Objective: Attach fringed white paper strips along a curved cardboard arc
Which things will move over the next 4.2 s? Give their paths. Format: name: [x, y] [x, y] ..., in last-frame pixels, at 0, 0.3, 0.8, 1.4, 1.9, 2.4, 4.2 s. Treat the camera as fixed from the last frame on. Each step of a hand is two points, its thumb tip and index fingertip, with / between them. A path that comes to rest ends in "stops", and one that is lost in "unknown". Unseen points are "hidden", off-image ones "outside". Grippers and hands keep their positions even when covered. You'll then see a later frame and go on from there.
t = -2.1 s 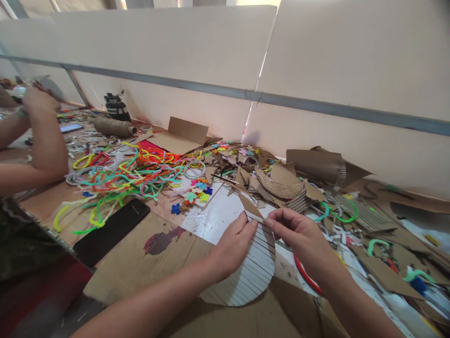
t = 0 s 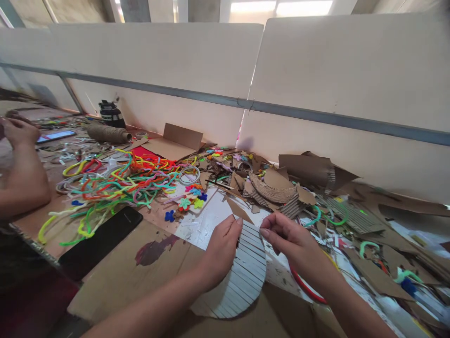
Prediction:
curved cardboard arc with white strips: [247, 270] [248, 271] [248, 272] [240, 266] [226, 255] [221, 252] [222, 262]
scissors with red and yellow handles: [314, 273] [314, 273] [314, 273] [314, 273] [314, 273] [314, 273] [261, 267]
coiled white paper strip: hidden hidden hidden hidden [266, 230] [268, 242] [255, 244]
left hand: [242, 218]/[241, 233] [242, 218]/[242, 233] [245, 221]/[245, 236] [241, 215]/[238, 229] [223, 201]/[215, 213] [225, 201]/[222, 212] [230, 215]/[229, 213]
right hand: [260, 227]/[262, 234] [260, 230]/[263, 236] [261, 229]/[259, 227] [257, 236]/[254, 233] [271, 221]/[269, 224] [275, 236]/[268, 232] [273, 281]/[265, 267]

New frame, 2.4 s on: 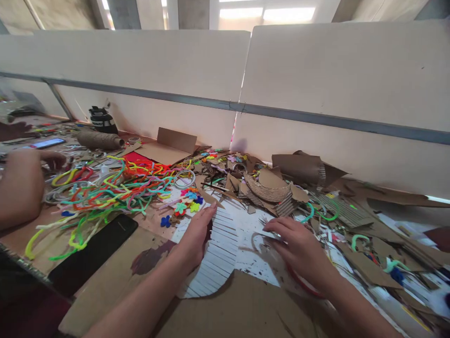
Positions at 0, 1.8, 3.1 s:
curved cardboard arc with white strips: [219, 255] [219, 265] [225, 271]
scissors with red and yellow handles: [302, 270] [257, 269] [238, 258]
coiled white paper strip: [265, 242] [252, 245] [250, 242]
left hand: [221, 204]/[219, 215] [226, 218]/[225, 215] [231, 221]/[230, 220]
right hand: [271, 236]/[264, 232] [271, 281]/[263, 267] [252, 277]/[249, 258]

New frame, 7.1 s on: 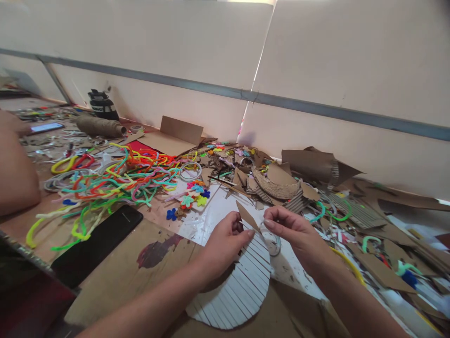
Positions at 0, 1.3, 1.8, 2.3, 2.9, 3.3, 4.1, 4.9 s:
coiled white paper strip: [270, 238] [272, 249] [273, 250] [271, 248] [273, 250] hidden hidden hidden
left hand: [258, 231]/[255, 224] [250, 224]/[245, 234] [250, 220]/[245, 234] [244, 216]/[242, 229] [251, 226]/[245, 233] [249, 225]/[245, 232] [249, 224]/[244, 233] [247, 220]/[243, 232]
right hand: [264, 220]/[267, 225] [255, 223]/[259, 228] [254, 223]/[259, 229] [255, 222]/[253, 221] [253, 223]/[257, 229] stops

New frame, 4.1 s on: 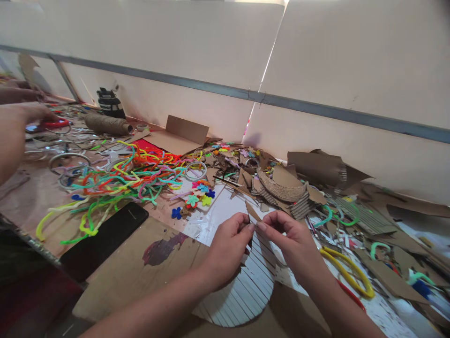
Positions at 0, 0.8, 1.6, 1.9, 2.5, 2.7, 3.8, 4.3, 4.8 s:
curved cardboard arc with white strips: [255, 282] [255, 282] [256, 283] [256, 284] [244, 263] [244, 264] [247, 265] [253, 272] [248, 273]
coiled white paper strip: hidden hidden hidden hidden [272, 247] [273, 248] [276, 249] [284, 265] [282, 263]
left hand: [257, 225]/[251, 234] [255, 220]/[250, 233] [254, 221]/[250, 234] [257, 219]/[251, 233] [246, 208]/[240, 220] [246, 209]/[240, 220] [248, 209]/[242, 220] [263, 219]/[257, 229] [257, 216]/[250, 220]
right hand: [259, 223]/[263, 229] [258, 222]/[263, 231] [258, 223]/[262, 230] [257, 222]/[261, 230] [260, 220]/[252, 221] [258, 223]/[259, 230] [264, 221]/[256, 219] [262, 224]/[265, 227] [262, 223]/[259, 230]

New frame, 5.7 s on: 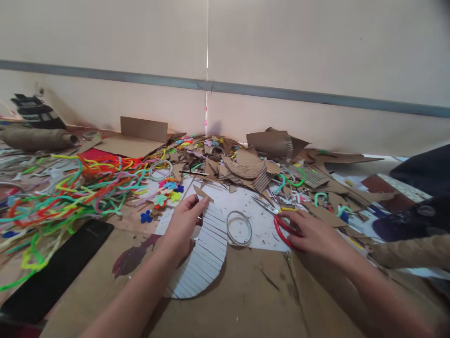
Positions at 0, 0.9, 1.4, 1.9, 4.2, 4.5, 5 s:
curved cardboard arc with white strips: [207, 258] [216, 263] [219, 265] [223, 269] [237, 286] [239, 286] [240, 283]
scissors with red and yellow handles: [286, 222] [300, 217] [279, 246] [273, 254] [276, 248] [282, 242] [290, 235]
coiled white paper strip: [239, 228] [240, 231] [242, 231] [243, 231] [254, 230] hidden hidden
left hand: [214, 198]/[209, 202] [212, 204]/[207, 210] [217, 209]/[212, 211] [219, 209]/[215, 210] [237, 229]/[236, 218] stops
right hand: [293, 233]/[279, 217] [299, 222]/[289, 204] [284, 257]/[263, 232] [285, 259]/[259, 246] [285, 251]/[256, 238] unknown

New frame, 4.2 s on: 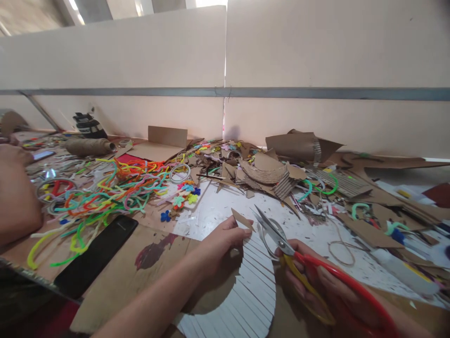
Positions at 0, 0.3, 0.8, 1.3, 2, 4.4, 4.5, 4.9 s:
curved cardboard arc with white strips: [253, 297] [255, 297] [257, 294] [252, 285] [251, 292] [249, 278] stops
scissors with red and yellow handles: [299, 260] [307, 255] [317, 248] [326, 242] [321, 234] stops
left hand: [254, 235]/[254, 224] [256, 234]/[256, 226] [256, 231]/[256, 224] [248, 221]/[249, 216] [252, 225]/[254, 212] [240, 217]/[238, 233] unknown

